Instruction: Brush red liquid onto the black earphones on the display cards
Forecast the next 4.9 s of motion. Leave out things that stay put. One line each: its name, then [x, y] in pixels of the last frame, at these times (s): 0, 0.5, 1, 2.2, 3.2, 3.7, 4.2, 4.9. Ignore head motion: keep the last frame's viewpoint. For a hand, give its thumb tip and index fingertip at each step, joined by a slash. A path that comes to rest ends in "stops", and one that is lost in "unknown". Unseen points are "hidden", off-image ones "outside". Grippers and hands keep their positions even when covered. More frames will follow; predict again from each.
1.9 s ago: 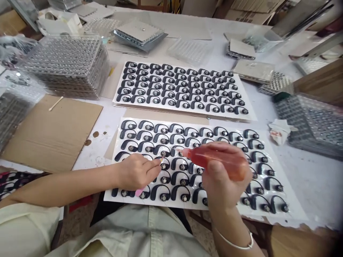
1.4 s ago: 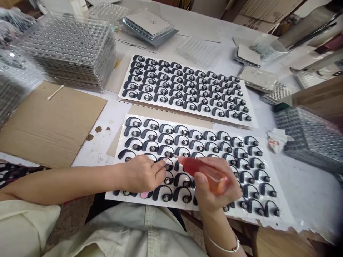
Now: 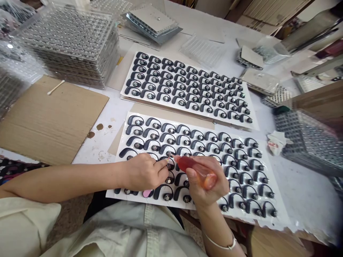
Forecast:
thin pink brush: [153, 183] [153, 183] [153, 182] [153, 182] [153, 181] [152, 176] [152, 171] [151, 159]
right hand: [186, 167]/[195, 159] [186, 166]/[195, 160] [188, 167]/[197, 161] [188, 168]/[199, 163] [190, 169]/[200, 165] stops

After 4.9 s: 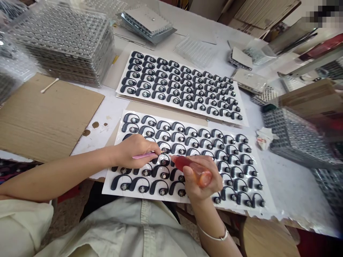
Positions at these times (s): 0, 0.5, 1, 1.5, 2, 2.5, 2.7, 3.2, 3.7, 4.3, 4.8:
red liquid squeeze bottle: [191, 169] [189, 169] [188, 169] [185, 170] [215, 168] [277, 185] [270, 180] [297, 188] [213, 180] [192, 174] [190, 173]
thin pink brush: [146, 155] [146, 150] [147, 149] [147, 148] [145, 148] [121, 135] [121, 133] [129, 153] [152, 198] [155, 200] [156, 201]
left hand: [155, 156]/[160, 156] [155, 154]/[160, 154] [154, 152]/[159, 153] [155, 152]/[159, 151] [155, 153]/[159, 153] [141, 135]/[139, 132] [142, 134]/[139, 130] [146, 149]/[148, 145] [156, 181]/[164, 177] [161, 181]/[162, 178] [162, 181]/[162, 179]
right hand: [183, 164]/[191, 160] [181, 165]/[189, 159] [179, 166]/[188, 159] [176, 167]/[184, 161] [227, 165]/[218, 165] [309, 185]/[282, 182] [297, 178]/[272, 175] [334, 189]/[294, 182] [218, 182]/[212, 170] [184, 171]/[191, 164] [183, 171]/[190, 164]

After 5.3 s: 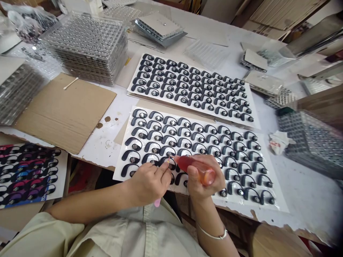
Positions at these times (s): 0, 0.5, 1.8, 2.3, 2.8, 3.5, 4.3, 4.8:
red liquid squeeze bottle: [195, 168] [195, 168] [197, 170] [197, 171] [197, 171] [197, 172] stops
thin pink brush: [160, 193] [160, 192] [161, 192] [161, 192] [161, 191] [160, 190] [156, 178] [156, 161]
left hand: [166, 174]/[167, 172] [167, 175]/[168, 171] [167, 174]/[168, 171] [165, 174]/[168, 172] [165, 173]/[168, 172] [165, 174]/[167, 171] [160, 167]/[166, 168] [160, 160]/[165, 161]
right hand: [187, 165]/[195, 159] [187, 164]/[194, 159] [189, 166]/[198, 162] [189, 167]/[202, 163] [188, 167]/[198, 163] [189, 167]/[199, 164] [189, 168]/[199, 165] [189, 168]/[197, 165]

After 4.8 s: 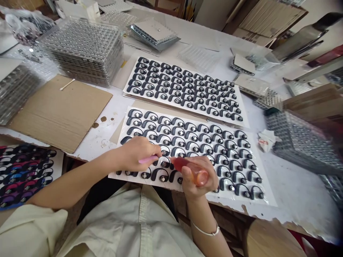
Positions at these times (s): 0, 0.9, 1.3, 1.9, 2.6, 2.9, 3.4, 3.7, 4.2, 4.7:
red liquid squeeze bottle: [189, 170] [191, 168] [190, 168] [188, 168] [192, 172] [189, 171] [185, 169] [185, 169] [237, 171] [213, 177]
thin pink brush: [151, 158] [149, 147] [149, 147] [142, 134] [142, 134] [143, 134] [141, 133] [140, 132] [141, 171] [149, 197]
left hand: [154, 158]/[160, 159] [155, 153]/[160, 154] [156, 153]/[160, 154] [155, 141]/[157, 139] [155, 140]/[157, 138] [155, 140]/[157, 138] [155, 139]/[157, 137] [154, 138]/[156, 136] [155, 164]/[161, 164] [153, 181]/[162, 182]
right hand: [182, 164]/[189, 161] [185, 163]/[191, 161] [184, 164]/[190, 161] [183, 164]/[188, 161] [187, 168]/[194, 163] [182, 167]/[192, 162] [178, 166]/[187, 161] [178, 165]/[186, 160] [263, 178]/[227, 165] [219, 180]/[213, 164]

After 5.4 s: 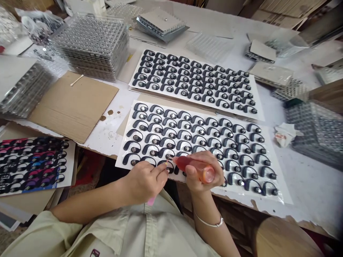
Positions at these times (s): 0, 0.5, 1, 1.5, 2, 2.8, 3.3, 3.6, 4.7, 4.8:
red liquid squeeze bottle: [194, 168] [193, 172] [192, 176] [203, 182] [196, 180] stops
thin pink brush: [155, 191] [156, 191] [157, 192] [156, 191] [156, 191] [156, 191] [156, 190] [154, 187] [151, 176] [150, 174]
left hand: [164, 177]/[166, 172] [162, 178]/[165, 172] [161, 178]/[165, 173] [158, 178]/[164, 173] [159, 176]/[164, 174] [159, 176]/[165, 173] [159, 174]/[165, 173] [156, 173]/[164, 173] [158, 168]/[165, 169] [158, 168]/[165, 168]
right hand: [184, 164]/[193, 159] [180, 169]/[192, 162] [178, 171]/[191, 164] [192, 179]/[208, 172] [187, 175]/[197, 168] [185, 177]/[198, 170] [185, 178]/[200, 172] [185, 179]/[199, 172] stops

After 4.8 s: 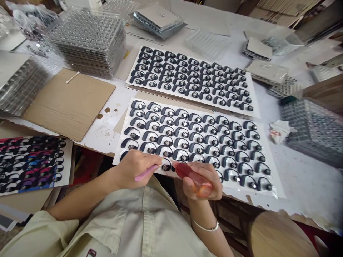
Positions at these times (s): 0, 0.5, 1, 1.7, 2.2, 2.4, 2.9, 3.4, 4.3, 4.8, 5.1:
red liquid squeeze bottle: [192, 178] [190, 178] [185, 178] [244, 175] [244, 174] [227, 177] [200, 179] [190, 177] [188, 179] stops
thin pink brush: [148, 171] [130, 152] [130, 152] [138, 187] [139, 186] [142, 189] [147, 196] [148, 197] [150, 200] stops
left hand: [155, 165]/[163, 165] [141, 147]/[142, 145] [141, 147]/[142, 145] [154, 184]/[156, 182] [154, 176]/[158, 174] [154, 176]/[160, 175] [155, 179]/[161, 178] [157, 180]/[161, 176] stops
right hand: [184, 176]/[194, 169] [182, 177]/[193, 168] [177, 176]/[184, 168] [268, 179]/[238, 170] [268, 177]/[239, 168] [246, 184]/[230, 171] [196, 181]/[204, 168] [182, 176]/[191, 166] [177, 178]/[187, 168] [177, 177]/[190, 169] [179, 176]/[192, 169]

